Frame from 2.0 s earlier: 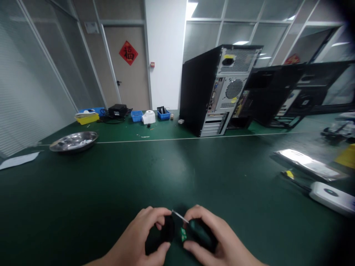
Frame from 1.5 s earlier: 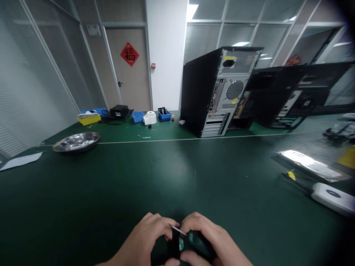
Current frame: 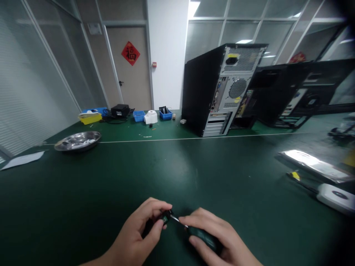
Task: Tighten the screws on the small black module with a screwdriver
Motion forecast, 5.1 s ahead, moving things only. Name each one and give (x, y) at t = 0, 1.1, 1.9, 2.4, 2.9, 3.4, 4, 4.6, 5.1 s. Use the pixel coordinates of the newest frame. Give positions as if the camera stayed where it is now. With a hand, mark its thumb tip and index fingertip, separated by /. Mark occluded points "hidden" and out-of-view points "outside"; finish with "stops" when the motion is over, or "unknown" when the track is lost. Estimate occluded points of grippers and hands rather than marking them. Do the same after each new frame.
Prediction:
small black module: (166, 216) (166, 218) (164, 213) (169, 218) (163, 222) (164, 222) (166, 223) (168, 224) (168, 214)
left hand: (162, 221)/(170, 212) (167, 224)/(172, 220) (165, 218)/(170, 208) (166, 223)/(175, 210) (167, 227)/(177, 213) (169, 224)/(178, 215) (170, 225)/(179, 218) (171, 228)/(179, 221) (164, 212)/(173, 209)

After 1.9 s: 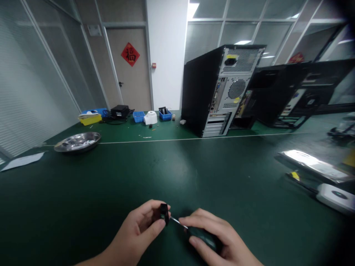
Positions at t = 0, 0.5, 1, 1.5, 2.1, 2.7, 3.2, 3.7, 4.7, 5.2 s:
small black module: (164, 214) (169, 219) (163, 222) (164, 223) (166, 224) (168, 225) (168, 215) (164, 214) (166, 225) (166, 223)
left hand: (166, 219)/(170, 209) (166, 223)/(175, 210) (168, 228)/(177, 214) (169, 224)/(178, 216) (170, 226)/(179, 218) (171, 228)/(179, 221) (164, 212)/(173, 209) (167, 225)/(168, 206) (170, 228)/(173, 221) (168, 223)/(173, 219)

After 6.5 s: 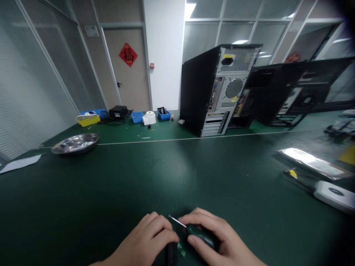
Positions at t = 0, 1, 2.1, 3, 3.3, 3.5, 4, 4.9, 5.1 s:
dark green screwdriver: (194, 231) (200, 230) (194, 242) (193, 250) (193, 253) (190, 251) (178, 248) (181, 192) (182, 194)
small black module: (171, 253) (173, 235) (174, 239) (175, 239) (175, 245) (174, 240) (164, 243) (160, 193) (153, 185)
small green circuit board: (181, 250) (186, 232) (174, 241) hidden hidden hidden hidden hidden hidden
left hand: outside/(180, 245) (179, 259)/(176, 226) (181, 245)/(174, 236) (187, 256)/(179, 233) (188, 258)/(177, 231) (184, 254)/(173, 226) (173, 245)/(167, 219) (160, 193)/(163, 182) (154, 185)/(158, 178)
right hand: (190, 237)/(179, 224) (194, 237)/(187, 207) (188, 248)/(179, 224) unknown

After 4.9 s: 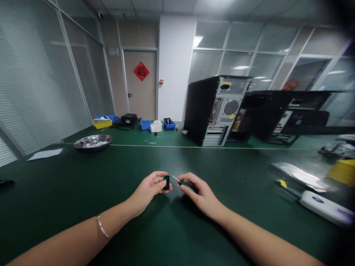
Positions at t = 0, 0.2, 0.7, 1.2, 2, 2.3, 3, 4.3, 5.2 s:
dark green screwdriver: (184, 183) (184, 186) (182, 191) stops
small black module: (166, 183) (161, 177) (165, 184) (165, 185) (167, 185) (166, 185) (167, 187) (164, 181) (167, 186)
left hand: (168, 181)/(169, 175) (162, 176)/(165, 173) (165, 183)/(169, 180) (168, 186)/(171, 183) (170, 187)/(173, 184) (170, 186)/(172, 183) (168, 182)/(172, 182) (169, 183)/(167, 179) (169, 186)/(171, 182)
right hand: (180, 186)/(177, 182) (181, 187)/(178, 184) (179, 193)/(174, 189) (180, 194)/(172, 187) stops

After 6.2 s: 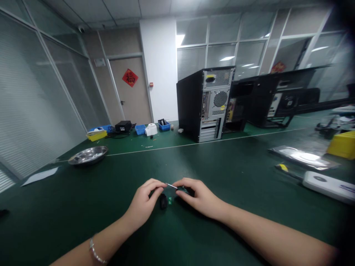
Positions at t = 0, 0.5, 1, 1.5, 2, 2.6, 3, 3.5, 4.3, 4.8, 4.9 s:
dark green screwdriver: (181, 189) (180, 197) (182, 195) (183, 190) (180, 189) (179, 190) (181, 187) (182, 186) (181, 192) stops
small black module: (163, 202) (165, 202) (167, 201) (162, 191) (166, 193) (166, 194) (164, 193) (165, 192) (162, 190) stops
small green circuit board: (170, 200) (170, 203) (178, 203) (174, 196) (169, 193) (167, 193) (165, 190) (164, 192) hidden hidden hidden
left hand: (163, 187)/(169, 188) (174, 211)/(172, 199) (173, 212)/(175, 195) (168, 198)/(166, 186) (172, 204)/(167, 188) (172, 197)/(167, 189) (168, 193)/(168, 186) (168, 195)/(170, 187) (163, 189)/(167, 187) (163, 187)/(166, 183) (163, 187)/(166, 184)
right hand: (178, 192)/(172, 189) (177, 209)/(176, 199) (185, 206)/(175, 196) (178, 199)/(177, 191) (171, 196)/(173, 189) (170, 196)/(173, 191) (174, 191)/(174, 188) (177, 188)/(174, 188) (174, 192)/(171, 195) (174, 194)/(170, 198) (173, 195)/(171, 199)

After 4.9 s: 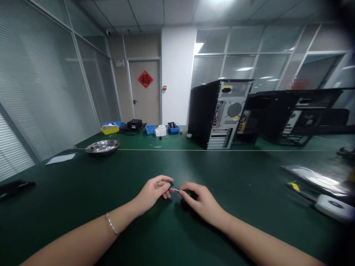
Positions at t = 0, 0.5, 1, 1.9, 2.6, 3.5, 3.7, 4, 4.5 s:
small black module: (170, 185) (170, 185) (169, 186) (169, 189) (170, 188) (162, 181) (163, 179) (169, 182) (171, 186)
small green circuit board: hidden hidden hidden hidden hidden hidden (163, 177) (170, 185) (171, 186)
left hand: (172, 184)/(174, 182) (172, 186)/(175, 181) (173, 187)/(175, 183) (174, 193)/(175, 187) (173, 191)/(175, 186) (170, 182)/(168, 181) (169, 179)/(166, 172) (173, 187)/(174, 177) (173, 188)/(178, 184)

